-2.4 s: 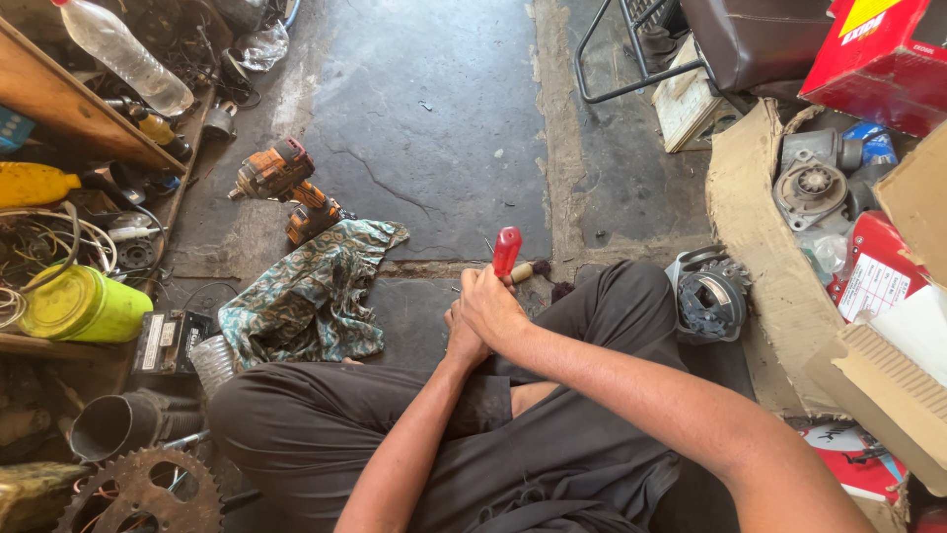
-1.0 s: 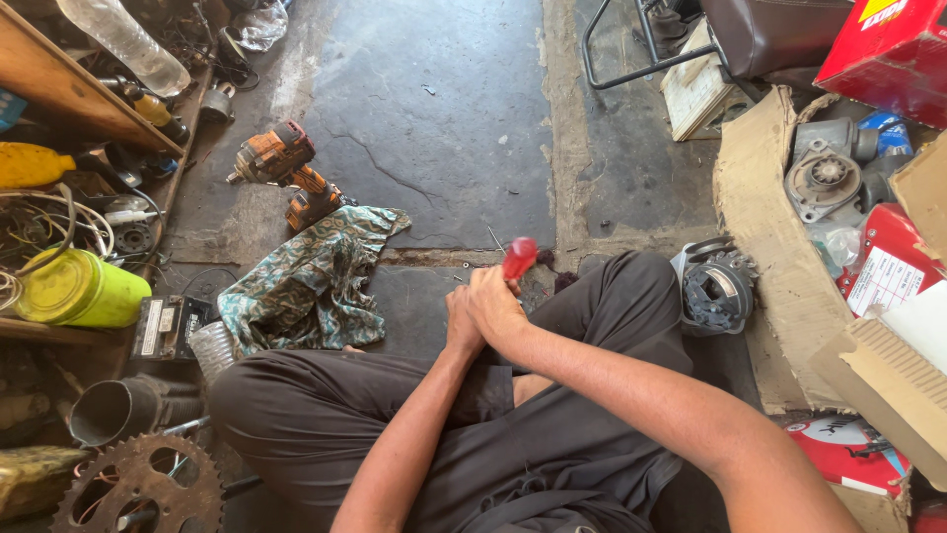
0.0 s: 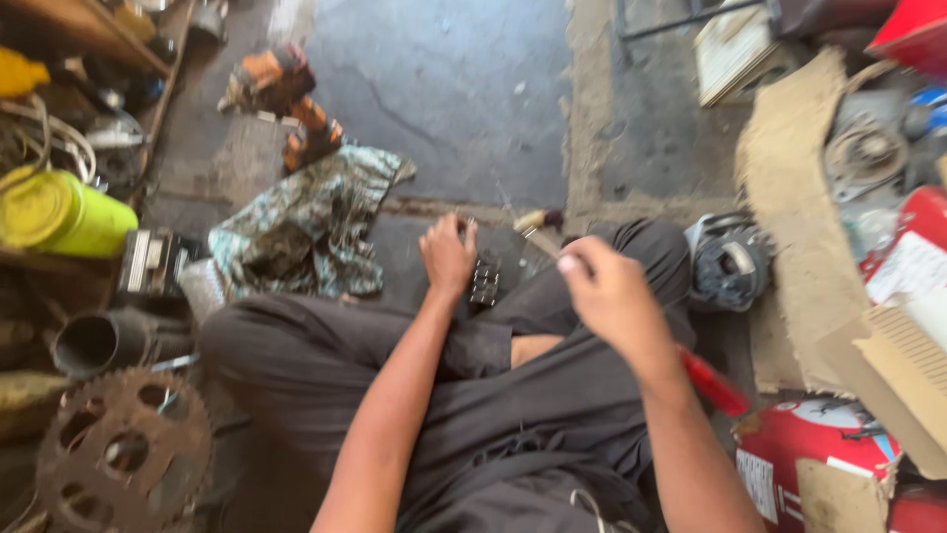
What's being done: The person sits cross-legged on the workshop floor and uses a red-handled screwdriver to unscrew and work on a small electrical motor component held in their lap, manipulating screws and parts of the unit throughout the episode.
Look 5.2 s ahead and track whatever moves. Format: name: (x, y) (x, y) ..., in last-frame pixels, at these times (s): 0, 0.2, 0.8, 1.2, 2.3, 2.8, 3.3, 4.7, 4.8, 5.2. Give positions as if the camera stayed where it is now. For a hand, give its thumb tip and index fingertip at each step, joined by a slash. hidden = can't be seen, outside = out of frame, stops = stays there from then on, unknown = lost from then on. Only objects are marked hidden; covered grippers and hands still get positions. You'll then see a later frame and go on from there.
red-handled screwdriver: (651, 329) (612, 358) (558, 374) (576, 266) (522, 248) (483, 250) (475, 241) (493, 234) (495, 233) (497, 242)
left hand: (476, 223)/(465, 225) (462, 224)/(455, 222) (461, 260)/(455, 244) (495, 289)/(495, 247) (490, 286)/(487, 256) (493, 293)/(481, 251) stops
right hand: (566, 261)/(565, 257) (600, 270)/(594, 264) (574, 435)/(575, 372) (598, 258)/(624, 216) (511, 243)/(532, 212) (475, 212)/(506, 208) (476, 215)/(500, 212) (507, 207)/(494, 215) (511, 210)/(495, 230) (510, 217)/(498, 224)

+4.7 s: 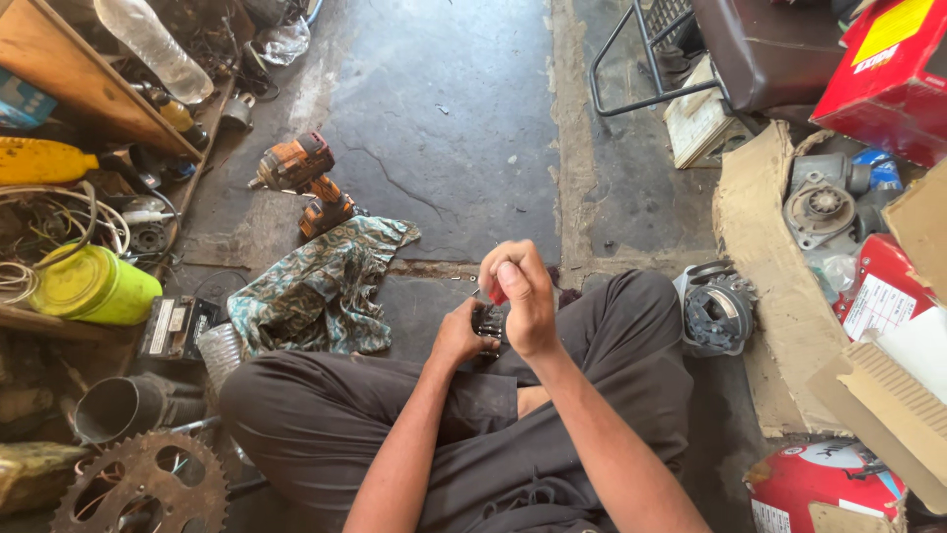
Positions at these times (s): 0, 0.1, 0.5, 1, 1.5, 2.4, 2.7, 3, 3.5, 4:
red-handled screwdriver: (497, 293) (499, 292) (501, 300) (512, 291) (525, 291) (510, 280) (504, 279) (513, 275) (522, 279) (513, 275)
right hand: (509, 269)/(497, 276) (512, 271)/(498, 289) (512, 277)/(501, 284) (535, 267)/(511, 273) (540, 258)/(521, 265) (528, 253)/(498, 275) (524, 246)/(503, 258) (530, 239)/(508, 268) (537, 247)/(519, 258) (538, 248)/(507, 253)

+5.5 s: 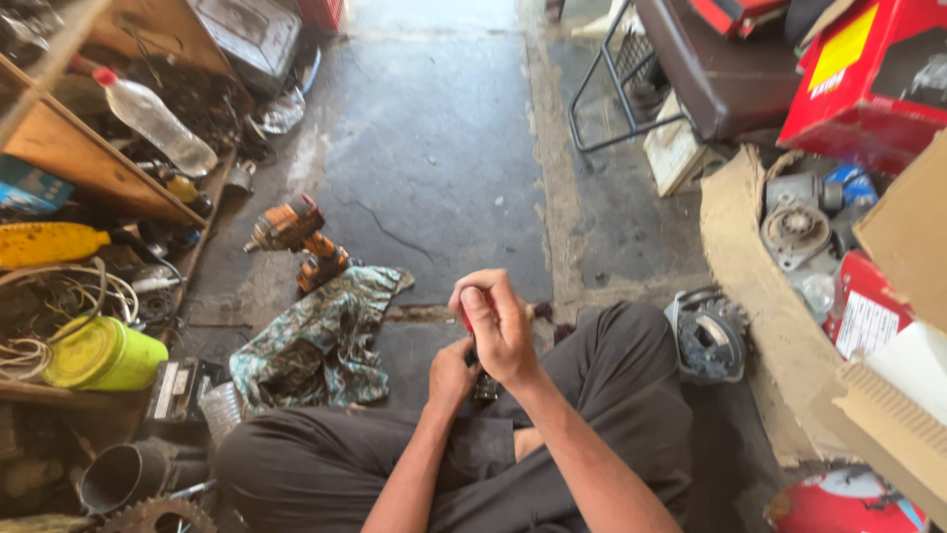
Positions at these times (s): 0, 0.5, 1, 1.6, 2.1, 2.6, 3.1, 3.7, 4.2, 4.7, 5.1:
red-handled screwdriver: (466, 317) (478, 321) (480, 319) (479, 320) (478, 327) (497, 315) (506, 327) (497, 315) (494, 311) (501, 305) (541, 284)
left hand: (486, 360)/(479, 342) (486, 364)/(475, 353) (484, 362)/(478, 351) (481, 363)/(480, 348) (484, 365)/(481, 353) (463, 364)/(475, 346) (478, 365)/(483, 350) stops
right hand: (472, 294)/(462, 296) (482, 284)/(465, 306) (493, 278)/(466, 306) (482, 284)/(469, 293) (485, 288)/(479, 294) (475, 305)/(490, 307) (480, 341)/(485, 325) (478, 340)/(480, 326) (480, 336)/(480, 324) (479, 327)/(487, 320) (511, 290)/(510, 302)

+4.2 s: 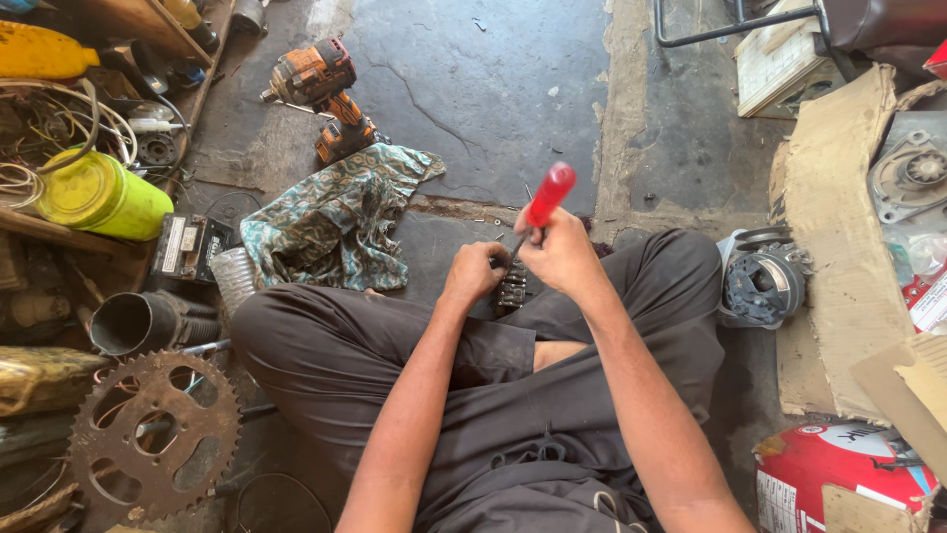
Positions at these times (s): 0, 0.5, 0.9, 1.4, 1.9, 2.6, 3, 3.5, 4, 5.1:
red-handled screwdriver: (539, 213) (547, 208) (605, 190) (593, 210) (595, 211) (599, 217) (598, 216) (590, 219) (600, 225) (586, 252)
left hand: (503, 270)/(507, 259) (504, 271)/(506, 260) (507, 265)/(506, 254) (513, 262)/(502, 257) (515, 256)/(495, 259) (512, 258)/(497, 267) (516, 269)/(503, 266) (512, 257)/(498, 263) (503, 230)/(492, 236) (509, 281)/(531, 273)
right hand: (519, 238)/(520, 225) (519, 228)/(527, 222) (569, 191)/(562, 205) (561, 213)/(558, 226) (562, 215)/(559, 225) (565, 219)/(561, 224) (567, 217)/(563, 222) (561, 222)/(555, 222) (569, 225)/(571, 229) (558, 250)/(560, 254)

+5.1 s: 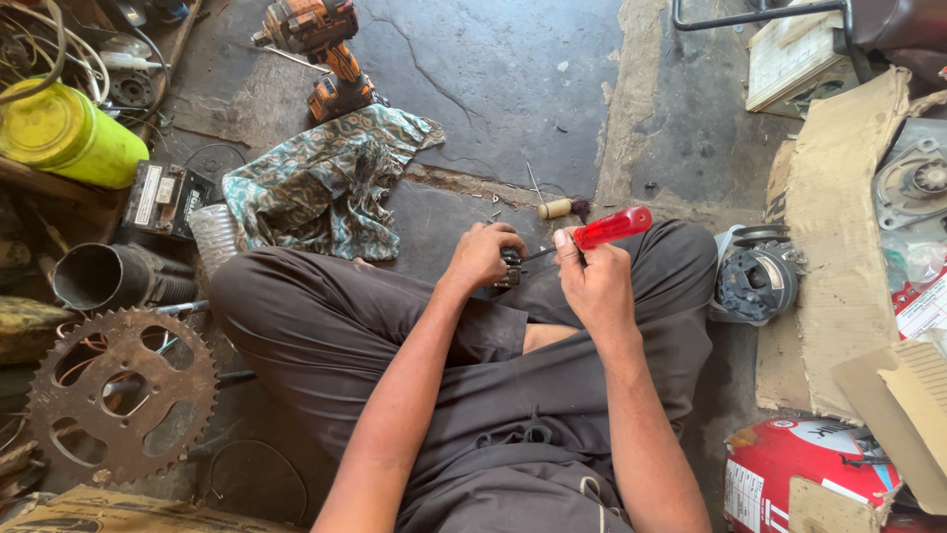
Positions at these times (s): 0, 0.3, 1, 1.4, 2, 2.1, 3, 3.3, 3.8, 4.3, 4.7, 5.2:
red-handled screwdriver: (586, 237) (581, 250) (592, 238) (580, 232) (578, 241) (589, 230) (595, 229) (567, 220) (575, 216) (579, 215) (567, 221) (562, 222)
small black motor component: (507, 269) (517, 266) (518, 255) (518, 261) (519, 258) stops
left hand: (501, 261)/(524, 254) (525, 267)/(526, 258) (527, 268)/(523, 234) (525, 265)/(524, 241) (524, 262)/(522, 247) (524, 262)/(522, 247) (525, 263)/(522, 246) (524, 261)/(521, 245) (525, 262)/(521, 246) (526, 261)/(521, 247) (525, 262)/(521, 246) (530, 262)/(529, 247)
right hand: (558, 233)/(559, 237) (540, 247)/(555, 247) (655, 189)/(624, 226) (621, 210)/(600, 218) (632, 193)/(604, 212) (632, 197)/(611, 203) (631, 195)/(595, 206) (611, 194)/(573, 202) (623, 181)/(584, 195) (625, 178)/(586, 192) (605, 179)/(589, 178) (591, 176)/(576, 182)

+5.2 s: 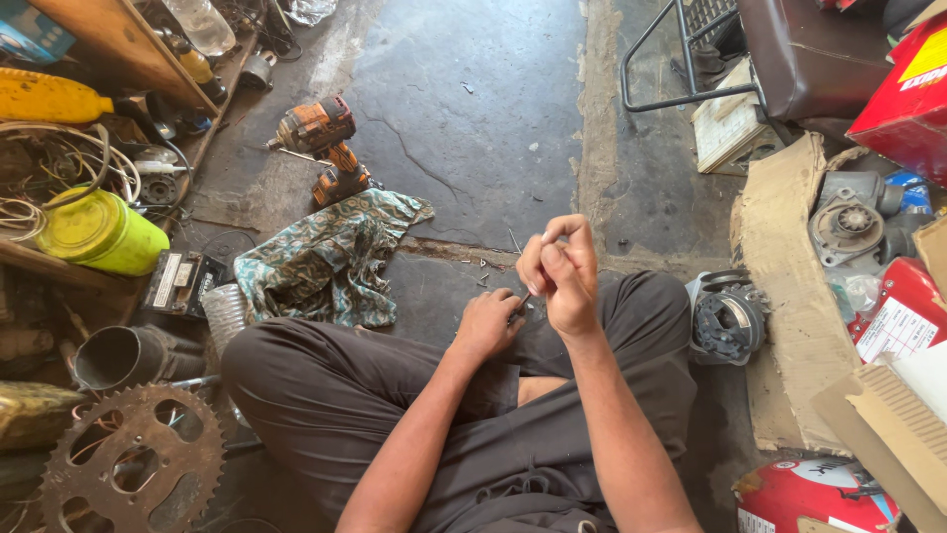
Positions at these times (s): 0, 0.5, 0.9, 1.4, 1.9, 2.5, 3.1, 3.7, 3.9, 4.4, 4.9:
left hand: (519, 323)/(518, 310) (508, 314)/(514, 309) (508, 316)/(512, 311) (509, 318)/(512, 311) (509, 318)/(512, 312) (510, 318)/(512, 310) (510, 318)/(512, 312) (512, 320)/(514, 309) (514, 319)/(513, 309) (524, 312)/(530, 300) (504, 337)/(499, 286)
right hand: (555, 244)/(544, 249) (528, 265)/(551, 258) (516, 273)/(537, 252) (528, 283)/(530, 269) (546, 285)/(538, 286) (530, 281)/(537, 258) (535, 270)/(560, 257) (536, 267)/(541, 241) (556, 282)/(546, 268) (533, 266)/(542, 237) (554, 285)/(550, 259)

